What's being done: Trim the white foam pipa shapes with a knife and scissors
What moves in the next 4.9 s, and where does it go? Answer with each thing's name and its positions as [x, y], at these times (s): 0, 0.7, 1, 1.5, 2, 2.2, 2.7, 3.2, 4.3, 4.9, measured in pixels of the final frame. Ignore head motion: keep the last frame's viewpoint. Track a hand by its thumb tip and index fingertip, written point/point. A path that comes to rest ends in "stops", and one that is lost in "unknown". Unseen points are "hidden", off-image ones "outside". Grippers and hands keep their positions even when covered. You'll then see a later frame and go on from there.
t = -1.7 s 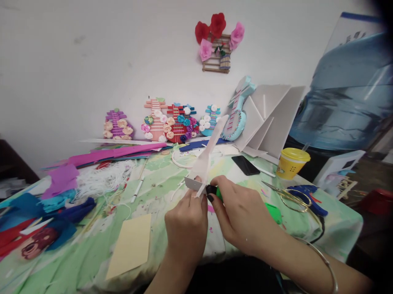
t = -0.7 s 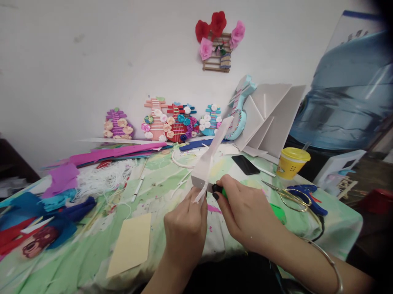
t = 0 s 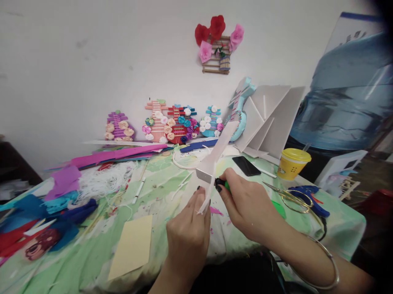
white foam pipa shape: [201, 176] [201, 181] [199, 183] [200, 181] [193, 179] [195, 169] [199, 163] stops
green utility knife: [230, 188] [232, 182] [235, 184] [233, 180] [238, 185] [240, 187] [236, 181] stops
left hand: [205, 206]/[208, 192] [204, 211]/[206, 195] [203, 214]/[207, 196] [200, 211]/[201, 195] [165, 167]/[170, 166] [166, 163]/[172, 163] [173, 170]/[179, 168] [179, 177]/[180, 174] [180, 178]/[181, 179] [184, 188]/[182, 182]
right hand: [222, 188]/[223, 189] [224, 183]/[223, 182] [227, 184]/[227, 184] [224, 180]/[223, 181] unknown

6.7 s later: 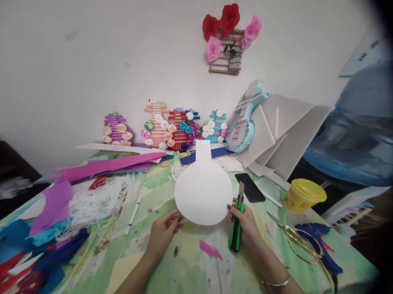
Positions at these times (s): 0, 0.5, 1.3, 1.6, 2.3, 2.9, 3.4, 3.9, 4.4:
white foam pipa shape: [204, 189] [196, 187] [189, 163] [191, 164] [189, 167] [190, 167] stops
green utility knife: [237, 218] [235, 205] [213, 180] [213, 178] [211, 177] [211, 177] [213, 177] [215, 174] [216, 174]
left hand: [179, 217]/[181, 210] [194, 209]/[206, 198] [198, 176]/[200, 158] [199, 177]/[203, 160] [197, 177]/[200, 165] [199, 178]/[202, 168] [200, 181]/[203, 169] [198, 179]/[202, 167] [200, 182]/[205, 171]
right hand: [229, 206]/[231, 200] [225, 193]/[226, 190] [207, 180]/[204, 171] [208, 180]/[204, 172] [206, 179]/[203, 168] [207, 178]/[204, 168] [208, 176]/[205, 167] [212, 173]/[208, 164] [212, 173]/[209, 165]

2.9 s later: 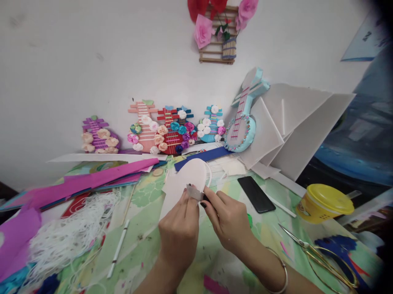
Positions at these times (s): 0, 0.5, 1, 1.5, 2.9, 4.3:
white foam pipa shape: [183, 189] [184, 188] [184, 183] [185, 186] [199, 182] [180, 180]
green utility knife: [212, 200] [214, 199] [216, 194] [218, 195] [218, 196] [225, 186]
left hand: [195, 203]/[199, 189] [198, 207]/[201, 192] [195, 204]/[198, 190] [198, 207]/[203, 193] [197, 200]/[199, 189] [189, 197]/[194, 189]
right hand: [206, 203]/[201, 187] [208, 199]/[203, 185] [212, 195]/[207, 180] [213, 194]/[208, 181] [209, 196]/[206, 182] [222, 187]/[215, 183]

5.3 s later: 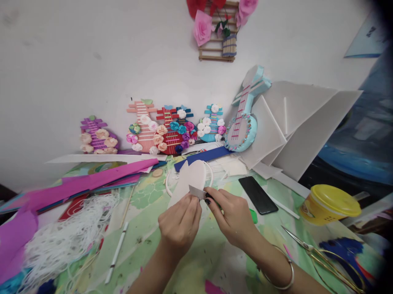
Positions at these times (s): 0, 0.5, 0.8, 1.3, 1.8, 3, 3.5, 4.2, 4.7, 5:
white foam pipa shape: [185, 188] [187, 189] [184, 185] [187, 183] [192, 185] [187, 184] [190, 184] [189, 184] [188, 178] [194, 179]
green utility knife: [216, 201] [217, 201] [217, 198] [228, 188] [231, 199] [211, 208] [212, 205] [215, 200] [231, 188] [228, 198]
left hand: [198, 203]/[201, 200] [198, 205]/[201, 201] [196, 204]/[200, 198] [196, 205]/[202, 201] [207, 214]/[213, 205] [194, 202]/[195, 192] [196, 203]/[196, 197] [199, 205]/[197, 199] [196, 203]/[198, 193] [200, 207]/[209, 193]
right hand: [210, 201]/[203, 192] [211, 201]/[205, 191] [212, 198]/[206, 188] [223, 186]/[216, 180] [215, 189]/[223, 198] [202, 209]/[203, 203] [202, 206]/[203, 200] [209, 199]/[207, 194] [221, 186]/[218, 188] [214, 191]/[219, 201]

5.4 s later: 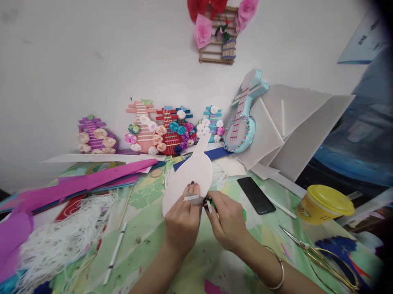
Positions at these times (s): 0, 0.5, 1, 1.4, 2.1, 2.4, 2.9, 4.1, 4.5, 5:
white foam pipa shape: [188, 180] [185, 181] [185, 181] [189, 179] [187, 180] [185, 179] [187, 179] [193, 177] [200, 179] [191, 182]
green utility knife: [214, 205] [214, 205] [219, 197] [220, 200] [216, 201] [216, 199] [218, 198] [226, 188] [222, 195] [215, 202]
left hand: [198, 201]/[201, 187] [197, 201]/[199, 185] [195, 201]/[199, 188] [200, 204]/[204, 189] [199, 202]/[200, 192] [193, 199]/[196, 190] [196, 202]/[198, 194] [196, 205]/[205, 191] [198, 209]/[207, 194] [199, 200]/[199, 200]
right hand: [208, 205]/[204, 203] [208, 206]/[204, 200] [215, 198]/[210, 196] [209, 198]/[213, 204] [209, 200]/[206, 193] [210, 199]/[207, 192] [212, 197]/[209, 191] [224, 188]/[217, 183] [216, 193]/[211, 184] [205, 200]/[200, 190]

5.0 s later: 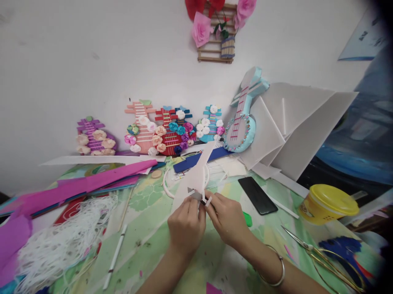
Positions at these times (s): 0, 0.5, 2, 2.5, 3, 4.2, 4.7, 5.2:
white foam pipa shape: [191, 184] [192, 183] [190, 183] [195, 183] [195, 185] stops
green utility knife: [216, 204] [216, 203] [218, 199] [221, 196] [225, 191] [229, 186] stops
left hand: [200, 202]/[200, 202] [200, 203]/[202, 195] [199, 207]/[203, 196] [201, 209]/[206, 197] [204, 211]/[209, 198] [202, 210]/[208, 199] [206, 215]/[211, 203] [202, 211]/[208, 200]
right hand: [206, 202]/[201, 192] [206, 202]/[202, 191] [215, 199]/[209, 187] [218, 194]/[211, 185] [221, 190]/[214, 183] [225, 185]/[217, 181] [228, 185]/[220, 177] [228, 183]/[220, 178]

